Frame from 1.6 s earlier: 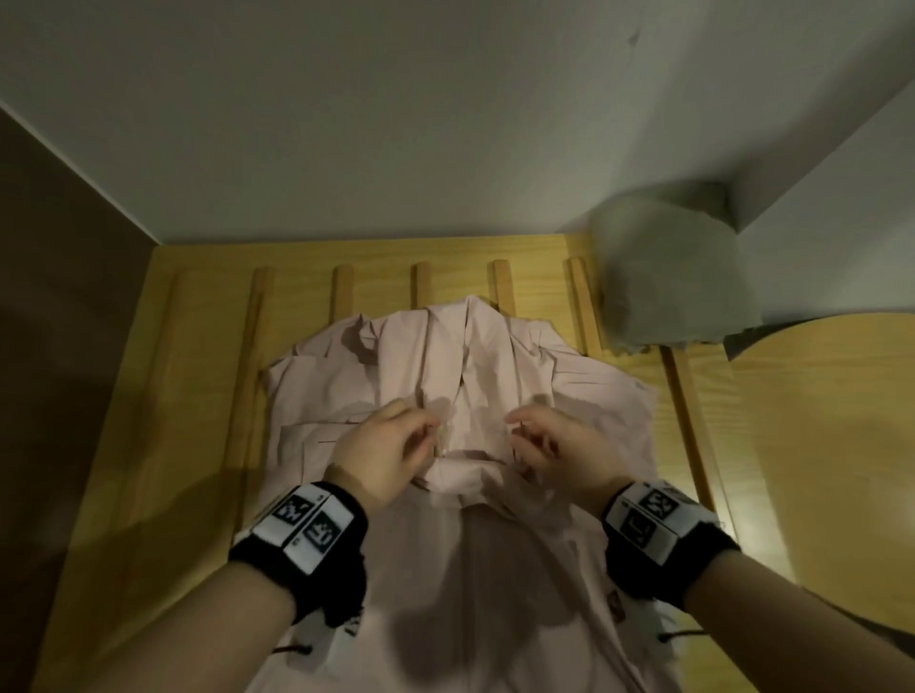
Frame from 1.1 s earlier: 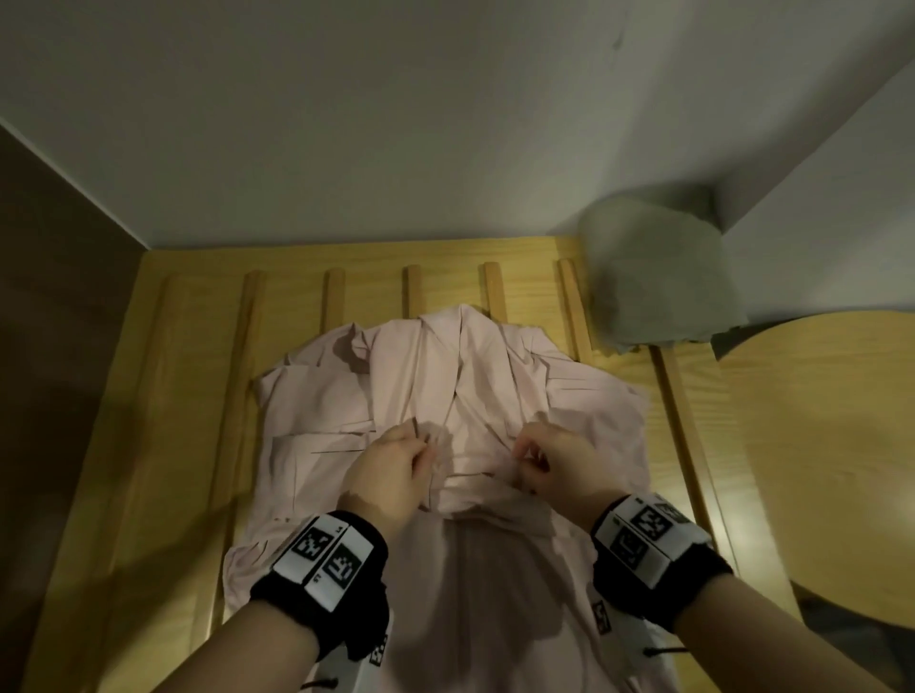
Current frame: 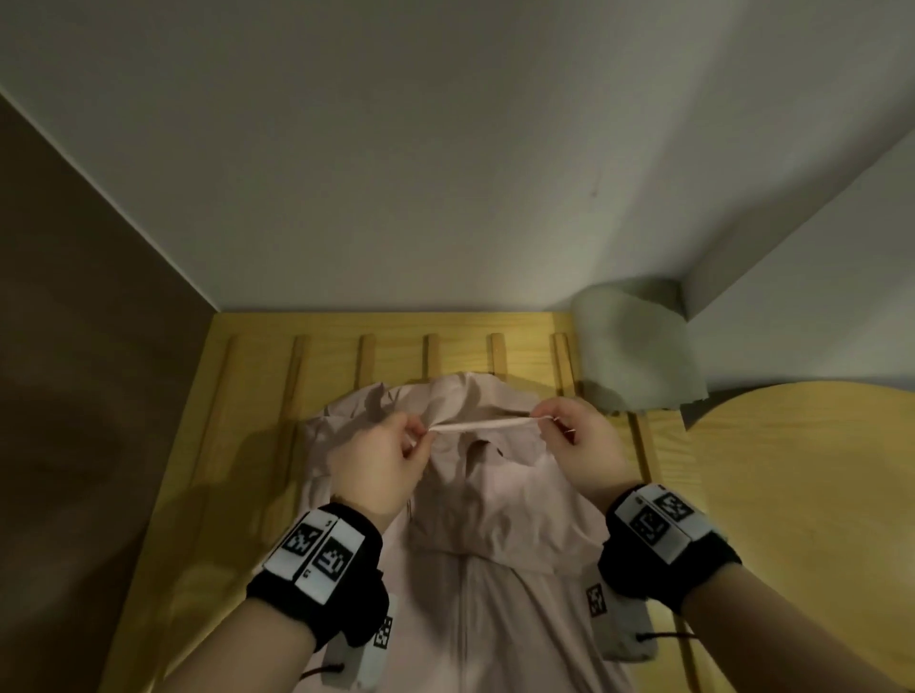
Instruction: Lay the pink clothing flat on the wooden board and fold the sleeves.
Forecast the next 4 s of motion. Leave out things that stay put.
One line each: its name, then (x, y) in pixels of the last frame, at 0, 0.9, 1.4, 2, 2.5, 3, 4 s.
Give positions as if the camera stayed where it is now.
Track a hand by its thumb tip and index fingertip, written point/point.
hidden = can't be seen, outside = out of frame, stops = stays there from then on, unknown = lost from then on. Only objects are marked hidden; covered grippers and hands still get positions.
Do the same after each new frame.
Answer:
pink jacket: (460, 550) (463, 568) (454, 585) (453, 580) (457, 581) (453, 581) (460, 578)
left hand: (434, 428)/(424, 434) (428, 532)/(400, 528) (405, 582)/(396, 587) (433, 552)/(412, 534) (405, 611)/(396, 616) (423, 631)/(408, 615) (466, 479)/(473, 435)
right hand: (542, 421)/(529, 420) (528, 545)/(524, 542) (506, 595)/(513, 596) (472, 564)/(491, 560) (478, 597)/(486, 585) (462, 583)/(488, 585) (514, 492)/(509, 446)

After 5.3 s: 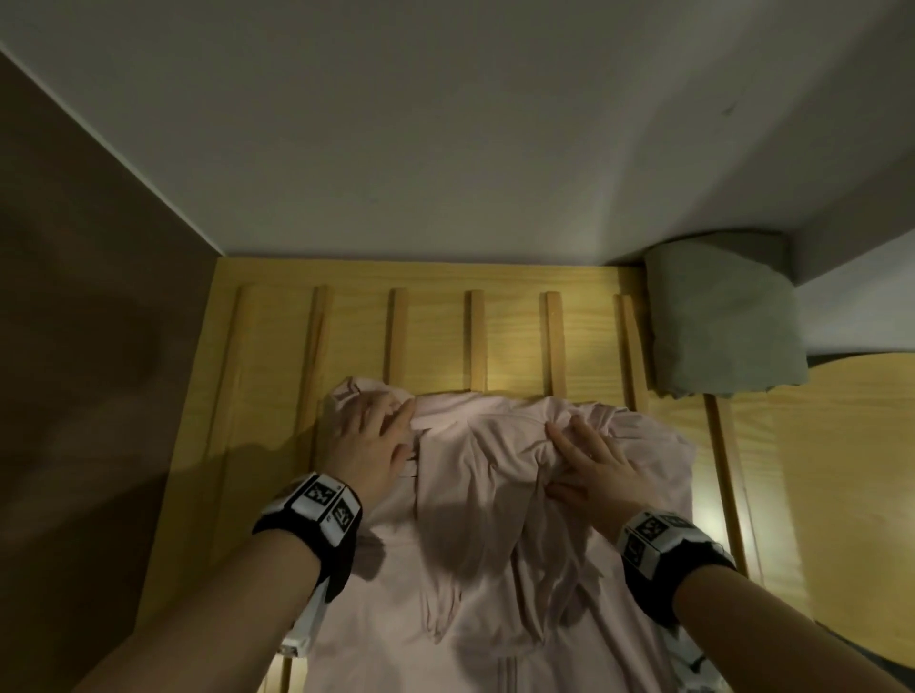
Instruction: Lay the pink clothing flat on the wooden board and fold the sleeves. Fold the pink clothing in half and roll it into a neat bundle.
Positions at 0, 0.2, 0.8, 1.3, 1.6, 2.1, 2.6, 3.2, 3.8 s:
pink jacket: (497, 557) (497, 567) (509, 572) (508, 579) (509, 577) (507, 585) (522, 598) (547, 599) (545, 587)
left hand: (409, 439)/(412, 397) (414, 451)/(404, 404) (367, 528)/(326, 515) (326, 586)/(307, 567) (328, 567)/(310, 557) (370, 600)/(332, 599) (388, 678)/(369, 651) outside/(441, 665) outside/(465, 691)
right hand: (542, 482)/(548, 416) (533, 467)/(545, 411) (473, 556)/(454, 484) (456, 547)/(450, 482) (395, 517)/(361, 480) (334, 524)/(349, 532) (379, 544)/(384, 538) (434, 510)/(410, 499) (450, 497)/(425, 484)

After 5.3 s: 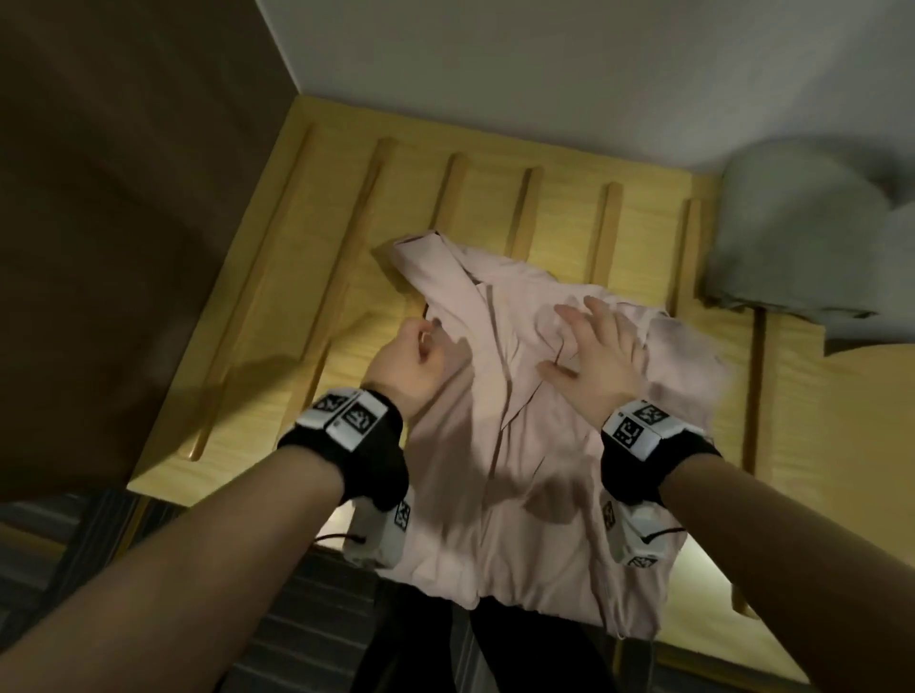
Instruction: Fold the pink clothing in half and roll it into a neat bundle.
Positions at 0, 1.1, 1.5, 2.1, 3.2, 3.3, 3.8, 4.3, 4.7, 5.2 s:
pink jacket: (536, 443) (553, 434) (549, 427) (553, 424) (552, 427) (552, 425) (522, 366) (515, 353) (510, 351) (490, 338)
left hand: (449, 338)/(436, 329) (527, 291)/(521, 278) (499, 291)/(492, 237) (498, 257)/(495, 263) (511, 298)/(490, 295) (511, 291)/(499, 286) (470, 199)/(462, 188) (493, 246)/(495, 200) (529, 307)/(535, 252) (526, 285)/(529, 240)
right hand: (540, 364)/(558, 308) (525, 353)/(535, 290) (515, 279)/(528, 306) (534, 302)/(558, 252) (535, 308)/(600, 261) (536, 305)/(599, 264) (579, 298)/(619, 244) (617, 276)/(645, 282) (631, 267)/(632, 264) (540, 224)/(559, 185)

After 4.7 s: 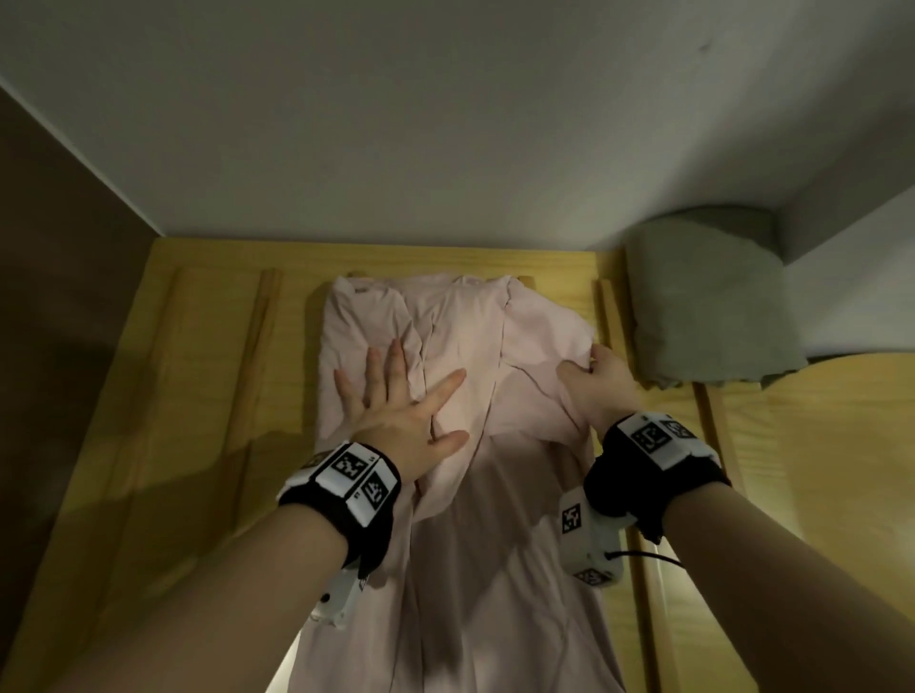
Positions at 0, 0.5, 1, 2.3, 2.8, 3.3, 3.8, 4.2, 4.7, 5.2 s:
pink jacket: (457, 486) (431, 482) (424, 480) (413, 516) (415, 546) (406, 570) (407, 572) (407, 571) (411, 565) (415, 562)
left hand: (467, 432)/(460, 368) (459, 412)/(451, 357) (449, 332)/(416, 364) (459, 517)/(434, 515) (486, 598)/(472, 559) (438, 680)/(433, 677) outside outside outside outside
right hand: (563, 365)/(563, 358) (459, 342)/(469, 296) (429, 406)/(445, 337) (441, 648)/(435, 555) outside/(447, 683) outside outside outside outside outside/(451, 664)

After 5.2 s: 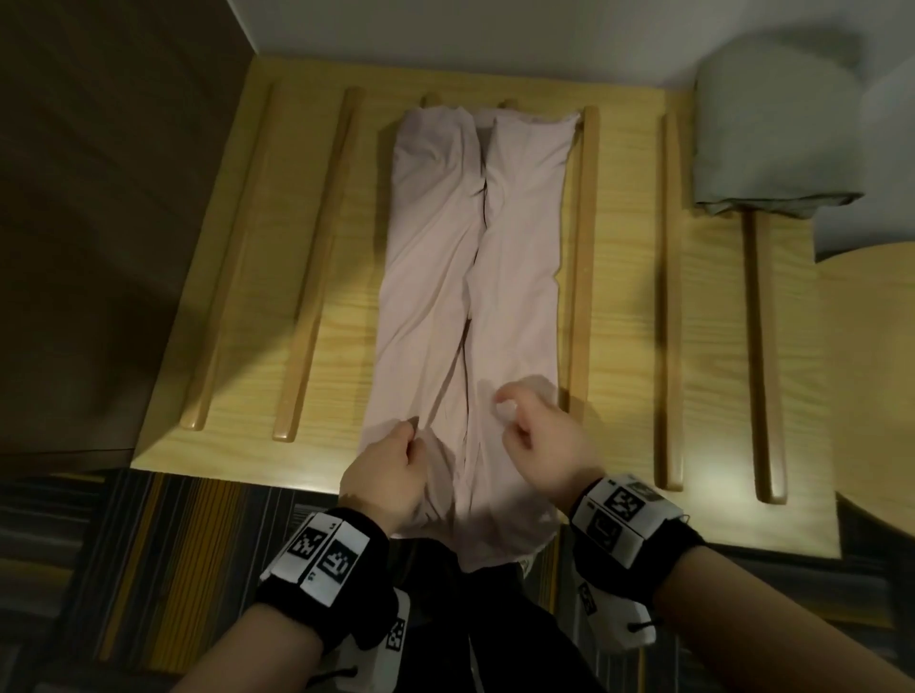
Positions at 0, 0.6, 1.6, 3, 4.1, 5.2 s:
left hand: (418, 429)/(419, 439) (415, 439)/(426, 458) (483, 448)/(471, 430) (435, 495)/(443, 486) (416, 512)/(417, 470) (450, 585)/(462, 570)
right hand: (505, 424)/(493, 399) (427, 418)/(454, 400) (483, 430)/(491, 423) (466, 482)/(465, 463) (457, 496)/(473, 461) (461, 463)/(456, 451)

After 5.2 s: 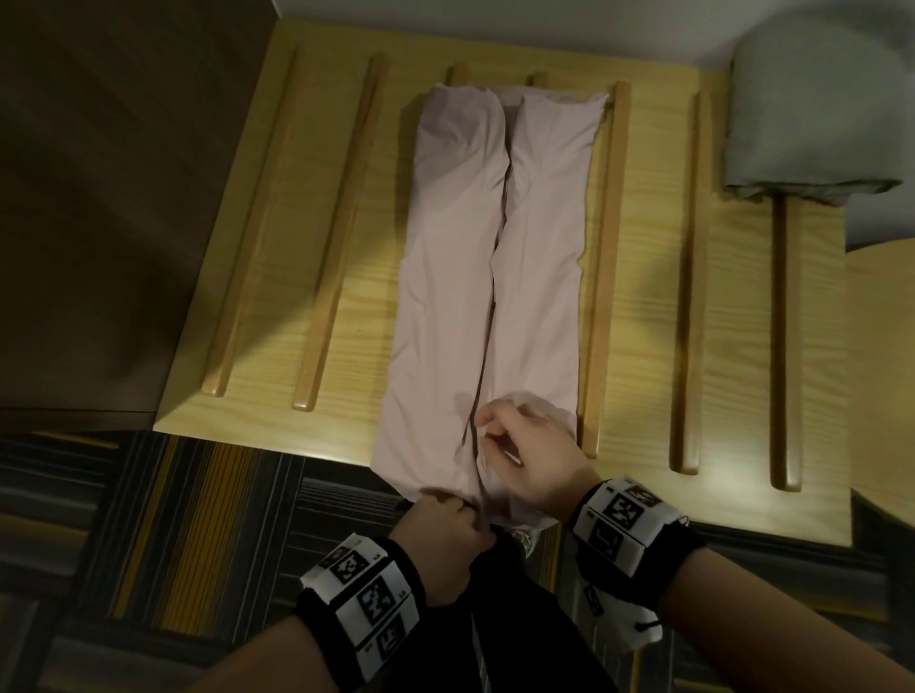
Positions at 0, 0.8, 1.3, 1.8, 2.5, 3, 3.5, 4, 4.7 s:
pink jacket: (490, 303) (491, 303) (493, 287) (497, 268) (504, 185) (494, 251) (489, 304) (487, 315) (487, 327)
left hand: (464, 555)/(474, 543) (416, 232)/(423, 223) (442, 142)/(425, 130) (465, 106)/(461, 103) outside (459, 162)/(460, 157) (448, 276)/(456, 283) (454, 271)/(442, 293) (456, 187)/(404, 166)
right hand: (480, 437)/(475, 426) (585, 267)/(588, 242) (558, 173)/(585, 143) (543, 125)/(557, 140) (574, 14)/outside (555, 208)/(558, 190) (537, 297)/(534, 285) (571, 305)/(553, 300) (561, 195)/(583, 163)

